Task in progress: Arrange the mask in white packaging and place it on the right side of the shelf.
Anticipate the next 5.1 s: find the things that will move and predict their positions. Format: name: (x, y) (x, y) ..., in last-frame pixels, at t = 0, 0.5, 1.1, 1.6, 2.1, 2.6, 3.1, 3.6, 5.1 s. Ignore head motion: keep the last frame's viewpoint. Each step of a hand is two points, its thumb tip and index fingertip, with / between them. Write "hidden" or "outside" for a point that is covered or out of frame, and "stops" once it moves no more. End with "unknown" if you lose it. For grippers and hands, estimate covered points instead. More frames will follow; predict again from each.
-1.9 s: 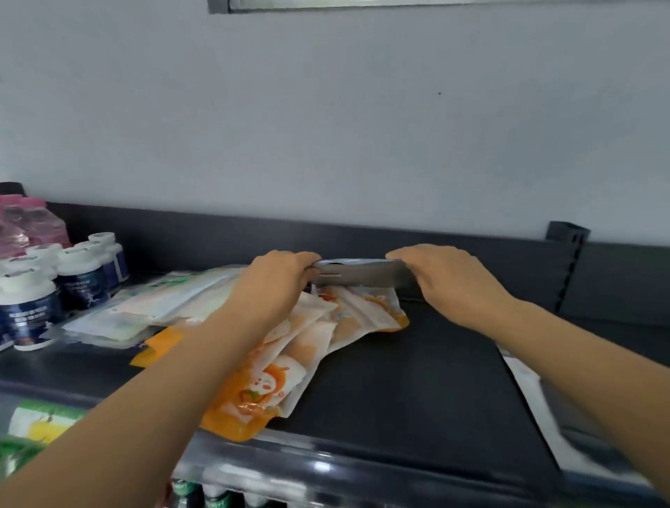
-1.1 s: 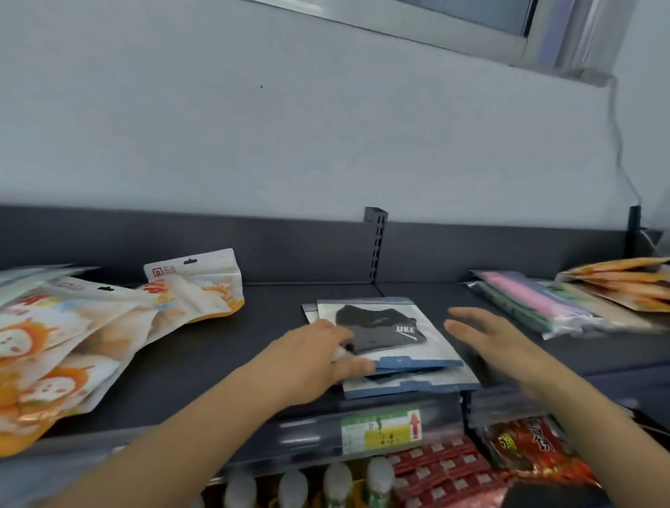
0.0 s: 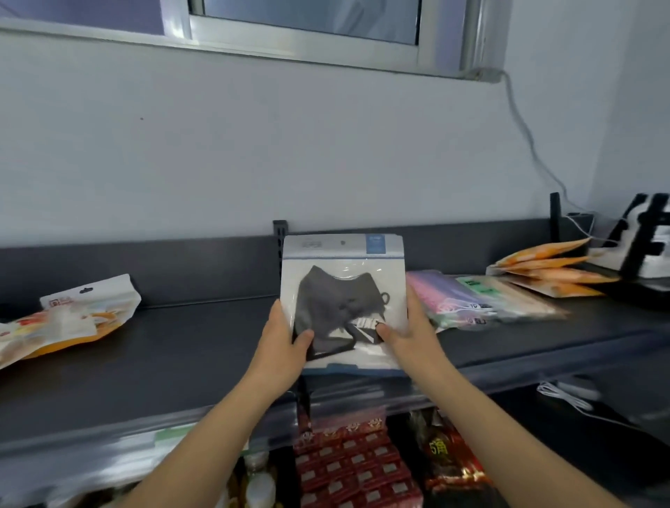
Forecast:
stack of black mask packs: (343, 304) (359, 325) (362, 320) (356, 321) stops
left hand: (309, 325)/(294, 297) (353, 330)/(332, 338) (283, 339)/(273, 311) outside outside outside outside outside outside
right hand: (377, 324)/(389, 273) (388, 320)/(395, 305) (344, 337)/(318, 303) (9, 394)/(4, 336) outside outside outside outside outside

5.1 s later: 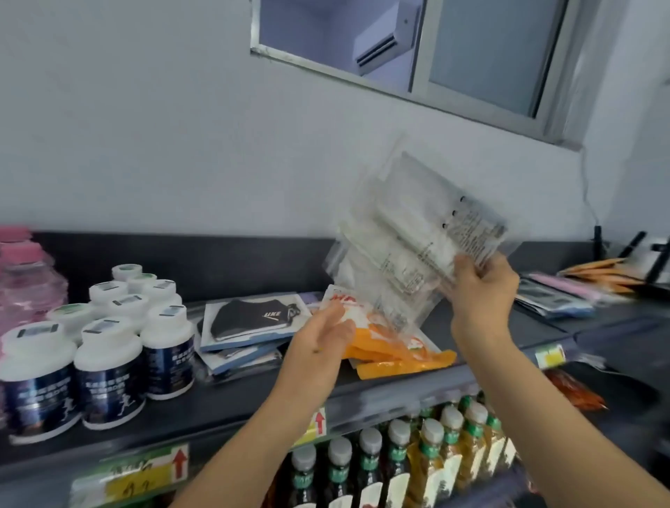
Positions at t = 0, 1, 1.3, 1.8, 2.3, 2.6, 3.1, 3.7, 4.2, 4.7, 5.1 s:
bunch of white face mask packs: (414, 241) (645, 401) outside outside outside outside outside outside (669, 243) (643, 266) (618, 276)
left hand: (355, 317)/(352, 296) outside/(605, 375) outside outside outside/(661, 329) outside/(669, 302) outside outside/(656, 276) (654, 252)/(633, 223) (624, 274)/(614, 253) (603, 271)/(585, 273)
right hand: (458, 254)/(462, 269) outside outside outside outside outside outside outside (662, 273)/outside (644, 284)/(659, 258) (619, 272)/(610, 270)

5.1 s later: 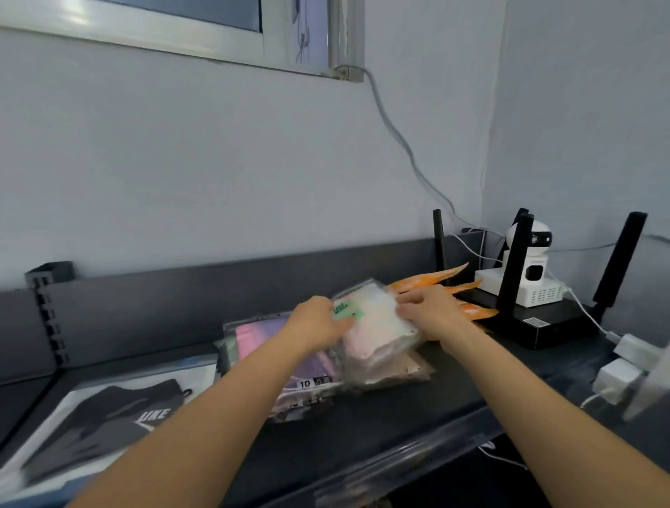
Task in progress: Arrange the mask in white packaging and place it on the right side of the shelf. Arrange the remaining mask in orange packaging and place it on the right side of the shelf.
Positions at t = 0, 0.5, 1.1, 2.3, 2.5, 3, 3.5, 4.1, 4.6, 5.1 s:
bunch of white face mask packs: (372, 325) (364, 334) (379, 338) stops
left hand: (352, 314)/(335, 316) (378, 388)/(364, 340) (229, 396)/(223, 346) unknown
right hand: (398, 309)/(393, 303) (388, 341)/(385, 317) (257, 341)/(246, 318) unknown

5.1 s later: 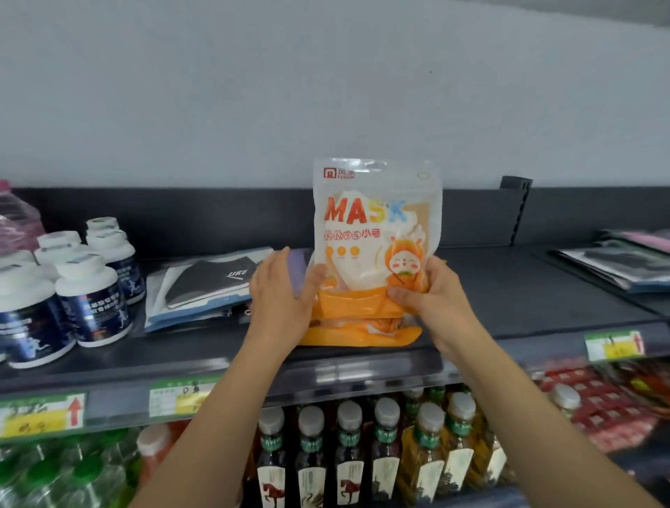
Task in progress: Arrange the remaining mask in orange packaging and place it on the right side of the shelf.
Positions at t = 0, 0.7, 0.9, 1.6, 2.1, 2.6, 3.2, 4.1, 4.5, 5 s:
bunch of orange mask packs: (375, 251) (483, 285) (503, 298) (526, 260) (472, 269) (465, 268) (596, 238) outside outside outside
orange mask pack: (325, 282) (361, 302) (379, 303) (364, 254) (368, 272) (383, 259) (514, 243) outside outside outside
left hand: (323, 261)/(296, 250) (371, 305)/(341, 294) (399, 315)/(357, 285) (340, 245)/(321, 245) (378, 276)/(334, 256) (392, 263)/(360, 213) (517, 237)/(532, 160) outside outside outside
right hand: (385, 290)/(394, 258) (493, 324)/(499, 295) (514, 330)/(526, 307) (533, 296)/(540, 268) (480, 292)/(493, 272) (476, 293)/(514, 255) (599, 278)/(659, 219) outside outside outside

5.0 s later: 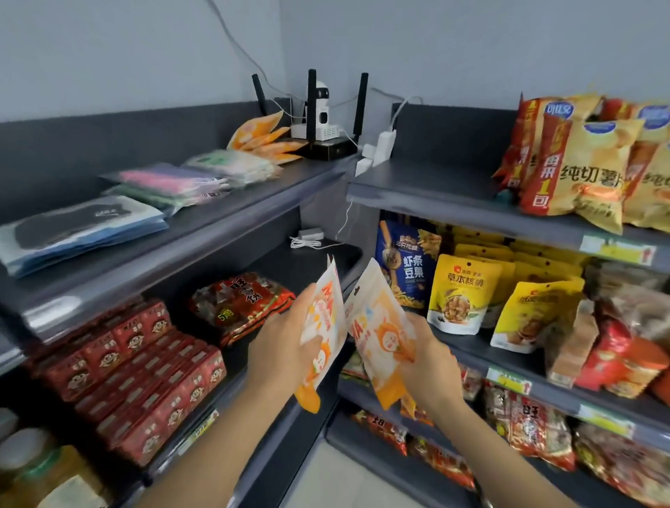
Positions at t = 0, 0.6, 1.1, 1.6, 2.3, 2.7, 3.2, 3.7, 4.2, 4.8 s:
bunch of orange mask packs: (381, 335) (356, 169) (319, 89) (294, 136) (290, 144) (294, 141) (294, 139) (301, 146) stops
orange mask pack: (322, 333) (303, 165) (266, 98) (252, 111) (238, 111) (246, 103) (229, 92) (241, 88) (275, 81) (266, 96)
left hand: (320, 327)/(309, 277) (305, 168)/(289, 115) (258, 105)/(221, 56) (241, 117)/(203, 74) (229, 115)/(191, 76) (240, 107)/(197, 70) (220, 96)/(170, 62) (234, 85)/(184, 78) (272, 94)/(238, 71) (277, 101)/(275, 108)
right hand: (405, 360)/(402, 313) (369, 186)/(373, 153) (330, 108)/(337, 78) (312, 145)/(316, 126) (313, 157)/(314, 140) (279, 166)/(307, 138) (275, 156)/(303, 130) (272, 92)/(273, 94) (300, 88)/(300, 89) (281, 83)/(289, 87)

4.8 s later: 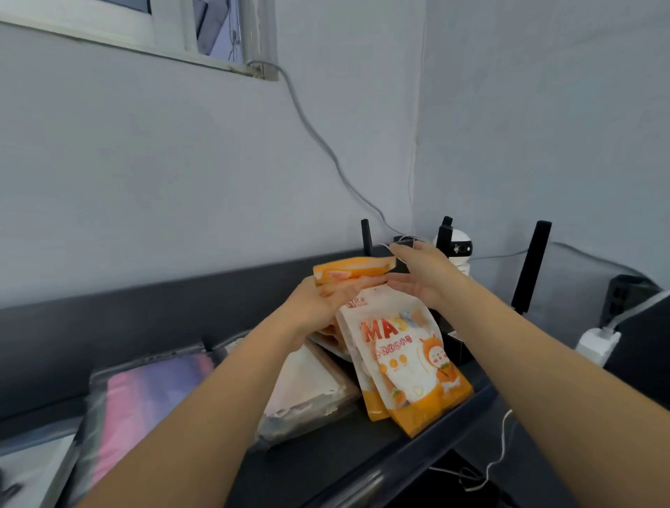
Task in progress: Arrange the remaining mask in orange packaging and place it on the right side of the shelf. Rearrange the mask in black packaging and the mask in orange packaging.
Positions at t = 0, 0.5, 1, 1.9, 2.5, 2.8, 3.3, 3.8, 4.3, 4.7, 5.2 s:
left hand: (368, 284)/(364, 291) (340, 309)/(330, 300) (165, 382)/(151, 321) unknown
right hand: (386, 246)/(402, 244) (377, 263)/(392, 233) (240, 322)/(252, 272) unknown

